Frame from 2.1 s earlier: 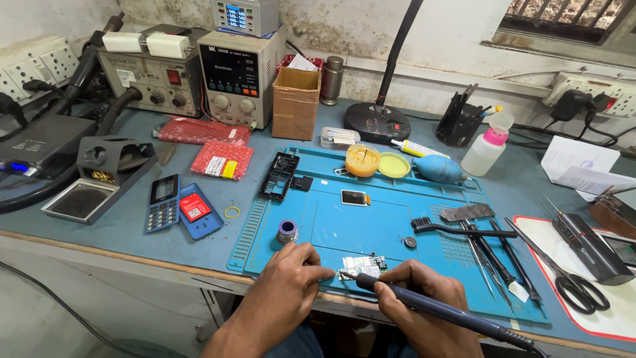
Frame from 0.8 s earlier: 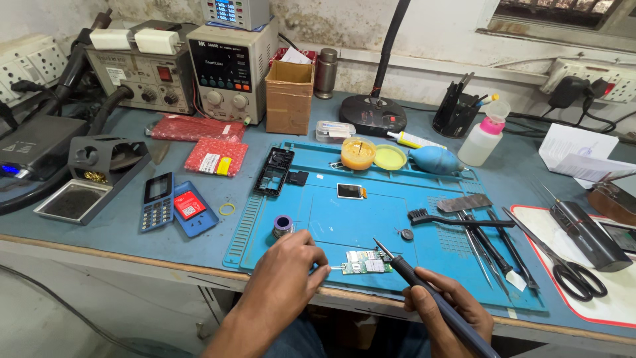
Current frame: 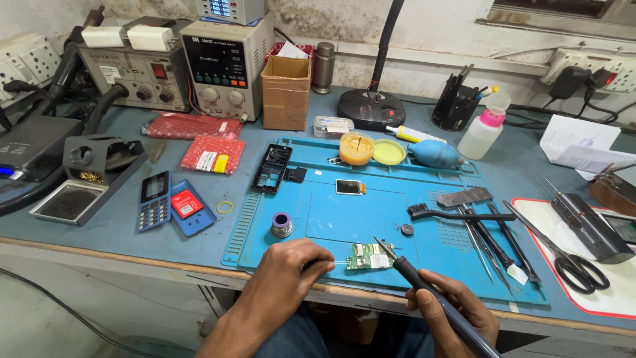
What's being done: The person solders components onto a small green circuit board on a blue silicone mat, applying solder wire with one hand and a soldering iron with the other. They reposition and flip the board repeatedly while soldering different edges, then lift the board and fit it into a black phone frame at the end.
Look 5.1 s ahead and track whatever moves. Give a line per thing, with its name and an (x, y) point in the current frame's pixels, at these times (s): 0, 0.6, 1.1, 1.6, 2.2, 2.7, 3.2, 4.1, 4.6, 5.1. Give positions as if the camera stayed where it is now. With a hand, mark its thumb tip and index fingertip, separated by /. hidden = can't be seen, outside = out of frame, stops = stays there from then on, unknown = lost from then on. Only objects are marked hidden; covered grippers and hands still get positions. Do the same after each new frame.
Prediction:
dark blue soldering iron: (440, 304) (432, 323) (429, 322) (428, 323) (432, 321) (430, 322) (432, 321) (430, 322) (442, 317) (452, 313)
left hand: (332, 266)/(329, 259) (337, 273)/(334, 271) (336, 285)/(344, 272) stops
right hand: (425, 290)/(427, 274) (408, 302)/(408, 294) (401, 299)/(403, 291) (400, 301)/(402, 292) (400, 297)/(401, 288) (399, 298)/(400, 287) (399, 296)/(401, 284) (396, 297)/(398, 288) (415, 294)/(414, 285) (430, 290)/(429, 283)

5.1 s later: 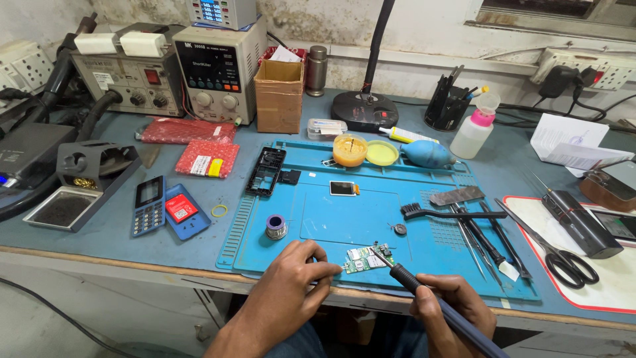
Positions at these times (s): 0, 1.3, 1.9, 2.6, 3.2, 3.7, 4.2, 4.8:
dark blue soldering iron: (446, 310) (449, 313) (438, 314) (455, 286) (491, 290) (492, 295) (411, 281) (389, 268)
small round phone speaker: (399, 230) (399, 230) (399, 230) (399, 230) (397, 232) (378, 218) (323, 244) (320, 254)
left hand: (330, 284)/(338, 274) (324, 277)/(320, 272) (326, 275)/(324, 270) (318, 262)/(319, 254) (395, 247)/(395, 228) (385, 228)/(391, 215) (319, 252)/(322, 236) (316, 262)/(320, 246)
right hand: (424, 288)/(423, 281) (429, 292)/(429, 286) (409, 290)/(409, 283) (436, 263)/(440, 252) (496, 269)/(498, 252) (497, 273)/(497, 257) (379, 261)/(384, 249) (355, 270)/(363, 248)

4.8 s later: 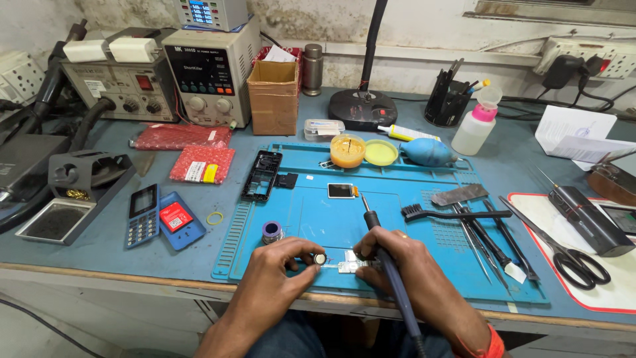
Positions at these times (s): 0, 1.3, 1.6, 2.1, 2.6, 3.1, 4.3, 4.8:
dark blue soldering iron: (392, 271) (393, 273) (392, 273) (393, 273) (398, 274) (392, 251) (397, 255) (401, 257)
small green circuit board: (360, 263) (364, 266) (364, 266) (364, 266) (363, 265) (361, 237) stops
small round phone speaker: (320, 259) (319, 261) (319, 261) (319, 262) (323, 265) (325, 242) (323, 244) (322, 247)
left hand: (317, 267)/(321, 251) (321, 271)/(322, 254) (321, 271)/(322, 255) (320, 272)/(324, 254) (322, 276)/(324, 259) (326, 253)/(326, 237) (325, 254)/(325, 237) (323, 258)/(323, 240)
right hand: (356, 274)/(364, 252) (357, 279)/(369, 254) (356, 279)/(368, 253) (357, 278)/(367, 254) (358, 278)/(369, 252) (358, 255)/(369, 226) (360, 255)/(375, 232) (361, 259)/(379, 234)

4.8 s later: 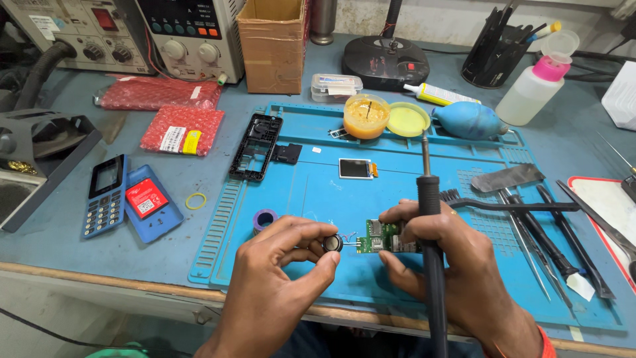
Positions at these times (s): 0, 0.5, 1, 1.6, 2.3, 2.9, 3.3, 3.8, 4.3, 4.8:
dark blue soldering iron: (433, 263) (453, 269) (460, 272) (452, 274) (447, 268) (502, 308) (492, 316) (492, 315) (497, 304) (485, 297)
small green circuit board: (388, 238) (398, 242) (401, 238) (397, 250) (393, 265) (396, 269) stops
small round phone speaker: (333, 244) (337, 254) (336, 255) (338, 259) (343, 269) (346, 269) (345, 267) (347, 267) (334, 267) (329, 260)
left hand: (334, 258)/(334, 234) (335, 270)/(338, 242) (333, 273)/(337, 244) (335, 274)/(338, 246) (340, 282)/(343, 261) (343, 279)/(345, 260) (345, 278)/(345, 260) (344, 278)/(346, 261) (328, 279)/(330, 255) (330, 270)/(329, 247)
right hand: (381, 260)/(407, 233) (390, 269)/(427, 244) (388, 270)/(432, 245) (392, 282)/(423, 253) (409, 281)/(417, 243) (474, 280)/(470, 272) (455, 295)/(455, 286) (450, 289)/(449, 283) (441, 275)/(437, 254) (423, 271)/(420, 256)

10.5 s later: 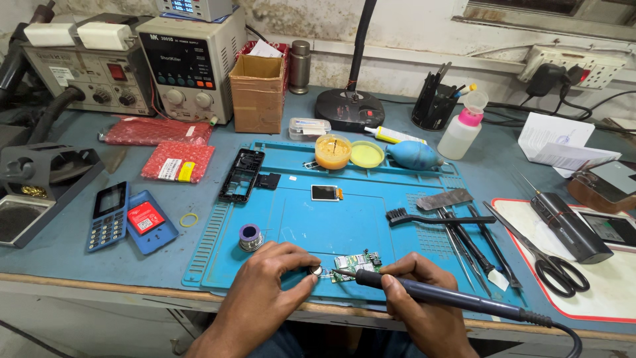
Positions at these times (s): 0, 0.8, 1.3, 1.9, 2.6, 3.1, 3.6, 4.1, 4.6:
dark blue soldering iron: (433, 295) (431, 296) (434, 296) (435, 296) (439, 297) (386, 275) (372, 271) stops
left hand: (315, 278)/(318, 262) (315, 279)/(317, 262) (314, 280)/(316, 265) (313, 282)/(317, 264) (309, 280)/(317, 258) (311, 281)/(317, 264) (310, 277)/(316, 258) (308, 276)/(314, 255) (305, 271)/(314, 249)
right hand: (386, 277)/(385, 279) (382, 279)/(382, 281) (386, 278)/(385, 279) (387, 278)/(386, 280) (390, 276)/(388, 275) (352, 277)/(359, 256) (343, 282)/(357, 258) (346, 284)/(357, 262) (347, 289)/(359, 263)

